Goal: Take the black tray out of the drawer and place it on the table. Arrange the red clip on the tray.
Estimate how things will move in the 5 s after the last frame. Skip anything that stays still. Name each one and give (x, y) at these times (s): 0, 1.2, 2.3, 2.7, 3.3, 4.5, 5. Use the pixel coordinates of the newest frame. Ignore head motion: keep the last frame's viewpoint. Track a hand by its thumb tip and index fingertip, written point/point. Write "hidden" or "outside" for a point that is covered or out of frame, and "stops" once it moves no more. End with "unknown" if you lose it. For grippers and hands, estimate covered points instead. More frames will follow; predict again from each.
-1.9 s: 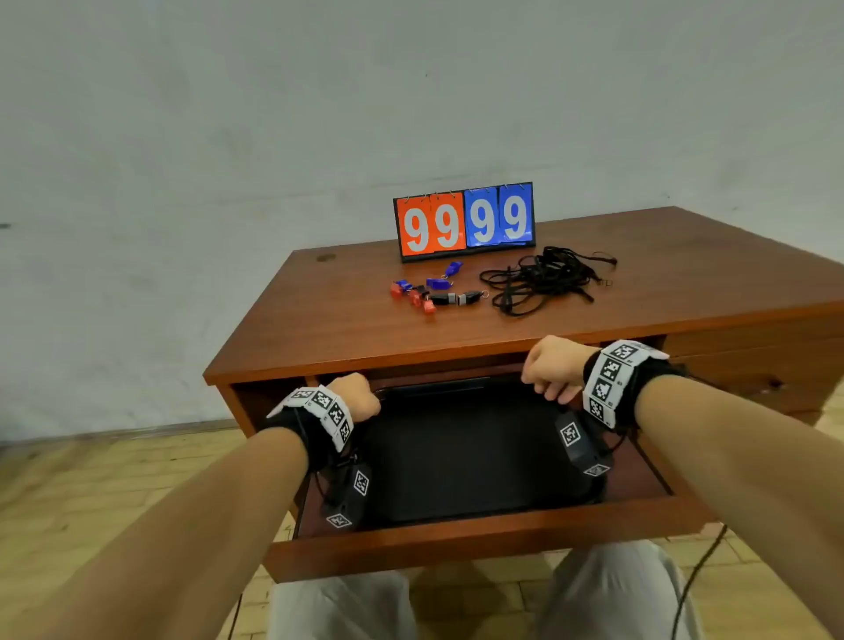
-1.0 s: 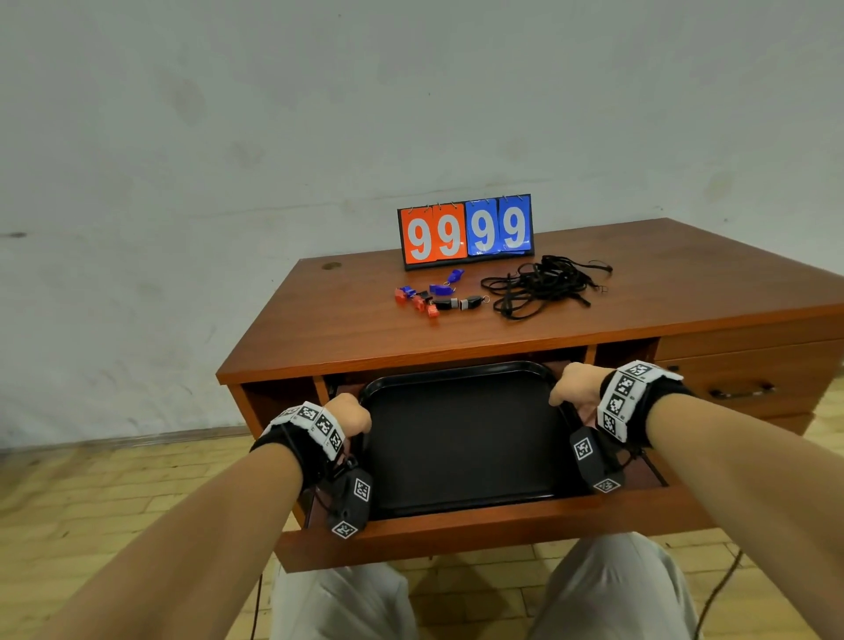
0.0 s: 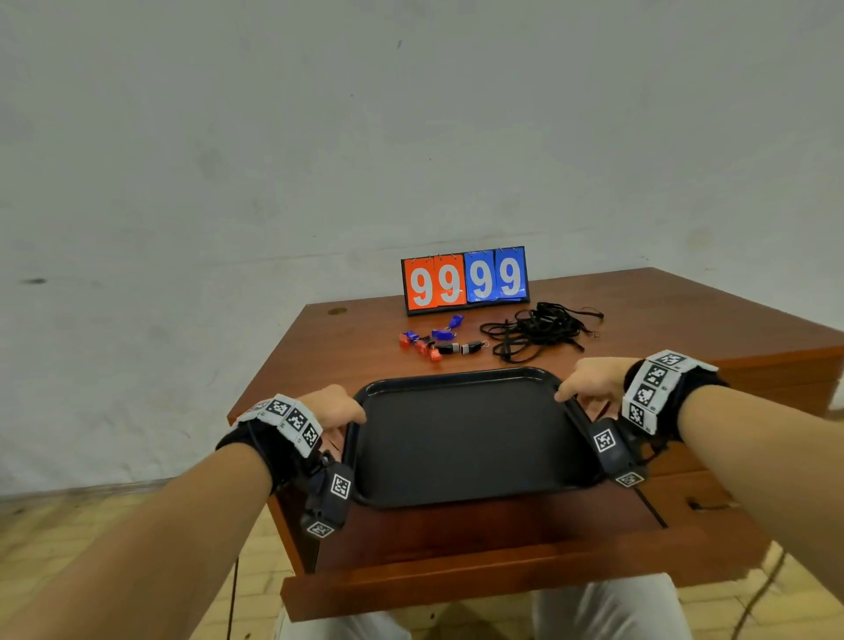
black tray: (468, 437) (454, 381) (454, 361) (452, 359) (453, 366) stops
red clip with ring: (422, 348) (422, 348) hidden hidden hidden hidden (423, 313)
red clip with ring: (434, 355) (434, 355) hidden hidden hidden hidden (431, 319)
left hand: (361, 428)/(350, 432) (368, 374)/(369, 380) (377, 355)/(383, 360) (391, 351)/(383, 356) (413, 324)/(415, 322) (423, 325)/(426, 323) (421, 309)/(421, 310)
right hand: (558, 400)/(570, 400) (522, 355)/(529, 358) (512, 342)/(519, 343) (503, 337)/(514, 330) (455, 315)/(446, 305) (434, 322)/(431, 325) (433, 305)/(430, 300)

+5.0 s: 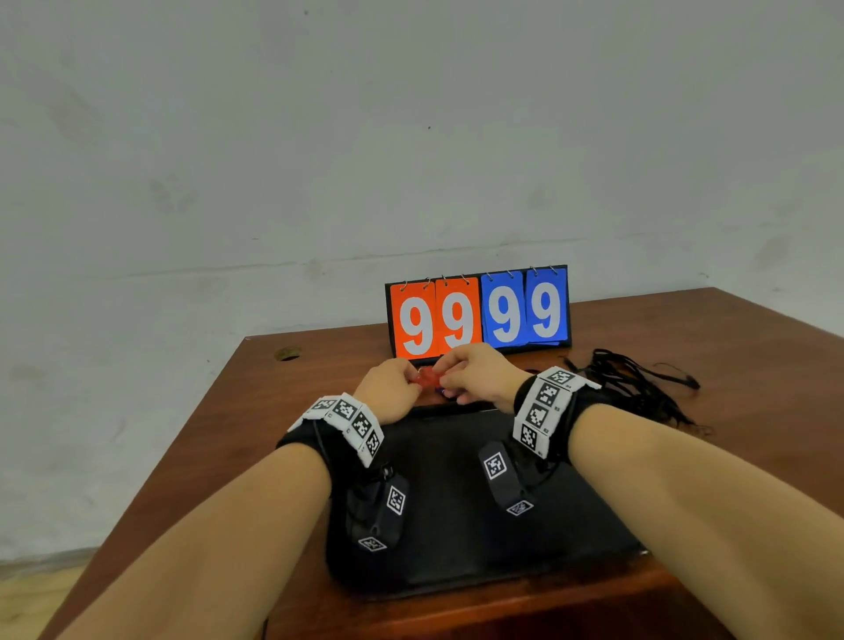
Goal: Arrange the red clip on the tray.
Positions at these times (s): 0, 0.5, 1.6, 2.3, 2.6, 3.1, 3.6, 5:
red clip with ring: (422, 379) (358, 422) (374, 405) (373, 429) (378, 438) stops
red clip with ring: (431, 377) (380, 397) (396, 400) (393, 428) (392, 436) (399, 438) (388, 439) (391, 439)
left hand: (422, 381)/(419, 380) (360, 408)/(354, 395) (361, 400)/(375, 390) (366, 437)/(381, 428) (371, 449)/(377, 439) (376, 446)/(374, 427) (376, 445)/(377, 430) (387, 409)/(400, 403)
right hand: (443, 380)/(436, 369) (396, 402)/(384, 388) (408, 387)/(395, 381) (401, 432)/(385, 412) (401, 446)/(385, 428) (402, 448)/(394, 420) (393, 453)/(386, 427) (428, 402)/(420, 387)

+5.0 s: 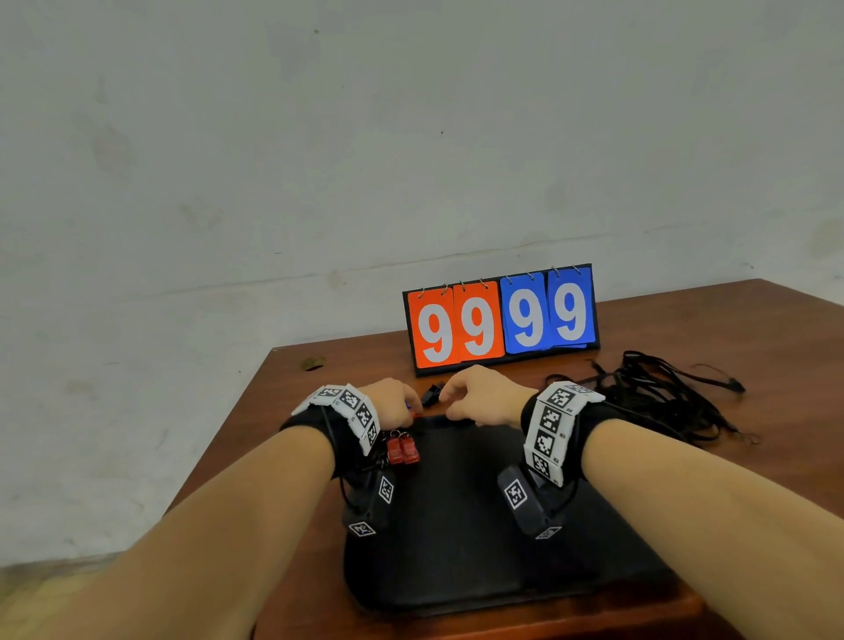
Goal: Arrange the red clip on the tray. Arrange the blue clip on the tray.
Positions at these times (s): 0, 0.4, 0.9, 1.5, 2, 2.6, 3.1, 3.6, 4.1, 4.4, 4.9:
red clip with ring: hidden hidden (392, 388) (329, 411) (326, 416) (392, 399) (429, 423) (411, 397) (423, 412) (428, 419) (429, 442)
blue clip with ring: (397, 407) (397, 407) (397, 407) (378, 407) (387, 407) (434, 401) (474, 423) (451, 407) (443, 412) (440, 422) (445, 437)
left hand: (406, 419)/(420, 412) (399, 416)/(418, 412) (396, 398)/(399, 386) (334, 404)/(330, 402) (331, 413)/(330, 401) (399, 404)/(393, 390) (429, 410)/(436, 405) (413, 399)/(418, 391) (422, 416)/(427, 407) (425, 422)/(432, 415) (428, 443)/(434, 437)
right hand: (446, 411)/(438, 396) (447, 409)/(439, 393) (434, 407)/(426, 391) (402, 411)/(391, 410) (409, 415)/(401, 417) (453, 401)/(449, 393) (481, 407)/(473, 404) (452, 385)/(449, 383) (449, 407)/(441, 396) (446, 418)/(438, 409) (443, 447)/(436, 421)

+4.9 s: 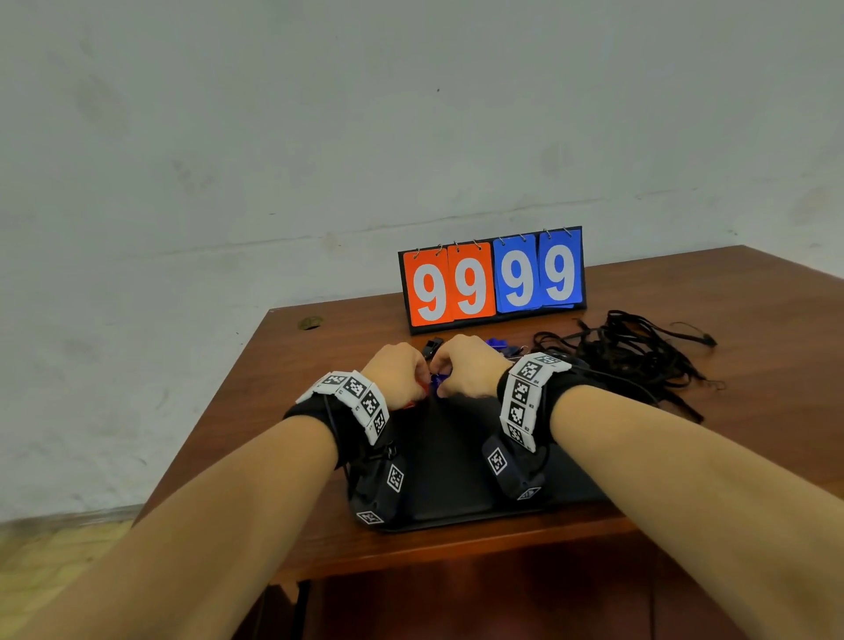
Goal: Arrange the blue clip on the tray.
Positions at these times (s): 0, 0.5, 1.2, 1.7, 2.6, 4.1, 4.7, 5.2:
blue clip with ring: hidden hidden hidden hidden (490, 347) (458, 339) (442, 341) (432, 350)
left hand: (423, 391)/(429, 385) (389, 380)/(407, 379) (400, 406)/(399, 388) (402, 402)/(398, 383) (474, 349)/(477, 347) (450, 333)/(453, 330) (437, 329)/(439, 326) (431, 331)/(433, 336)
right hand: (437, 393)/(431, 371) (435, 404)/(424, 381) (421, 402)/(413, 387) (425, 398)/(413, 379) (532, 348)/(517, 334) (498, 348)/(489, 349) (501, 333)/(486, 327) (495, 337)/(479, 320)

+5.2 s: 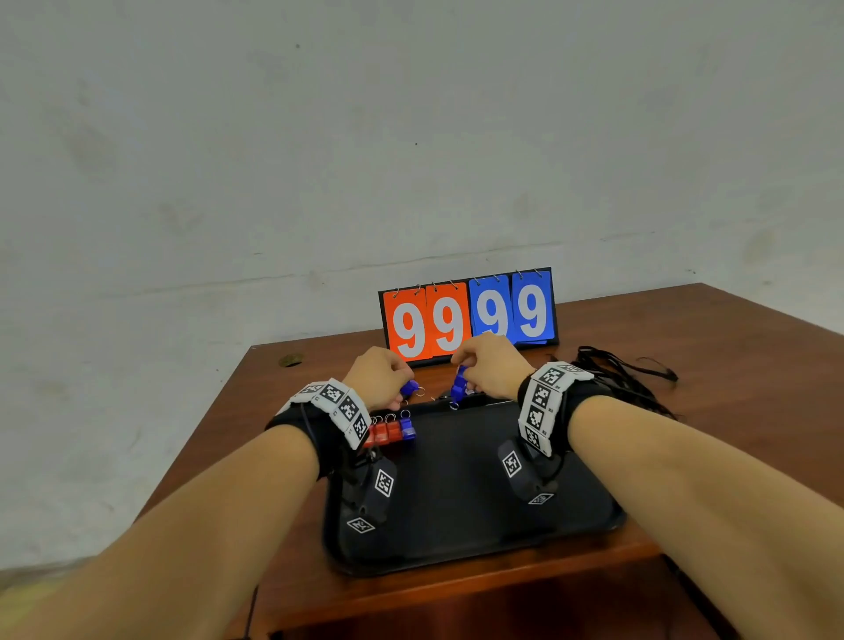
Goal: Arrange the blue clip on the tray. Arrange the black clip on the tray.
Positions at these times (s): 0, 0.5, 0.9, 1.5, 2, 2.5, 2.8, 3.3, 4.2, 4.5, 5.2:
blue clip with ring: (409, 388) (414, 390) (420, 397) (426, 405) (429, 418) (421, 426) stops
blue clip with ring: (459, 385) (446, 386) (446, 395) (443, 403) (443, 415) (443, 419) (434, 422) stops
left hand: (408, 370)/(410, 375) (407, 392)/(419, 382) (414, 400)/(426, 393) (421, 410)/(432, 400) (425, 429)/(430, 401) (406, 412)/(413, 397) (398, 432)/(395, 411) (397, 439)/(401, 418) (410, 384)/(417, 384) stops
right hand: (469, 375)/(455, 358) (459, 384)/(448, 370) (459, 387)/(447, 381) (449, 397)/(439, 393) (443, 422)/(435, 402) (445, 429)/(430, 404) (435, 434)/(424, 410) (426, 433)/(418, 414) (489, 366)/(475, 359) (481, 385)/(470, 375) (477, 385)/(467, 381)

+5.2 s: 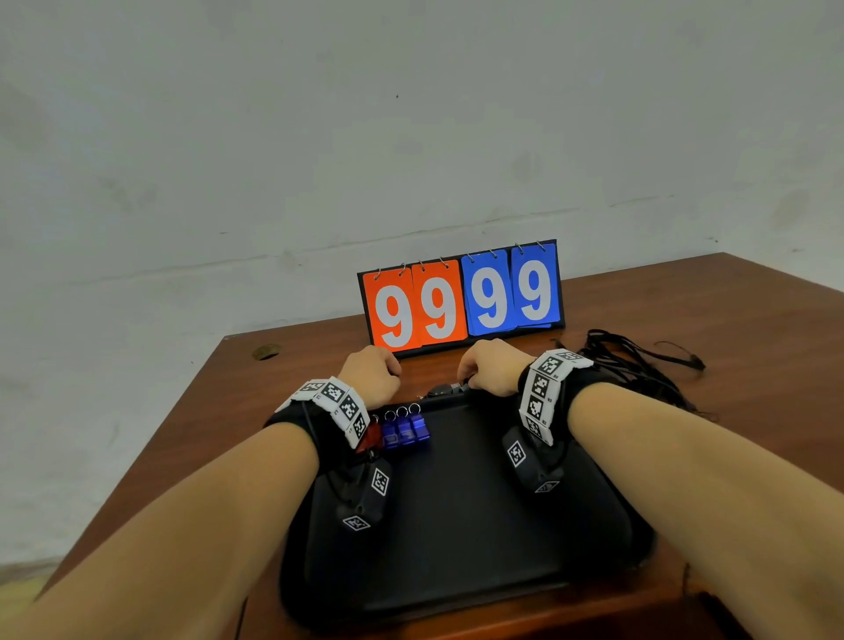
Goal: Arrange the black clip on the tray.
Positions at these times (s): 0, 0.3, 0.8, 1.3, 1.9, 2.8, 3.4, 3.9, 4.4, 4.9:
black clip with ring: hidden (388, 364) (411, 350) (429, 377) (434, 396) (439, 401) (444, 417) (441, 424) (435, 427) (433, 424)
black clip with ring: (468, 384) (471, 376) (478, 350) (487, 386) (462, 391) (457, 398) (458, 411) (455, 418) (449, 423) (444, 421)
left hand: (393, 378)/(401, 374) (398, 374)/(393, 367) (411, 370)/(413, 350) (428, 387)/(433, 357) (426, 381)/(432, 378) (437, 411)/(441, 390) (442, 430)/(443, 404) (438, 440)/(438, 408) (437, 439)/(429, 412) (433, 437)/(427, 416)
right hand: (471, 380)/(460, 375) (476, 381)/(466, 370) (474, 360)/(472, 343) (484, 377)/(480, 367) (468, 378)/(458, 373) (462, 403)/(449, 378) (460, 420)/(448, 390) (460, 431)/(445, 398) (453, 436)/(443, 409) (441, 437)/(436, 408)

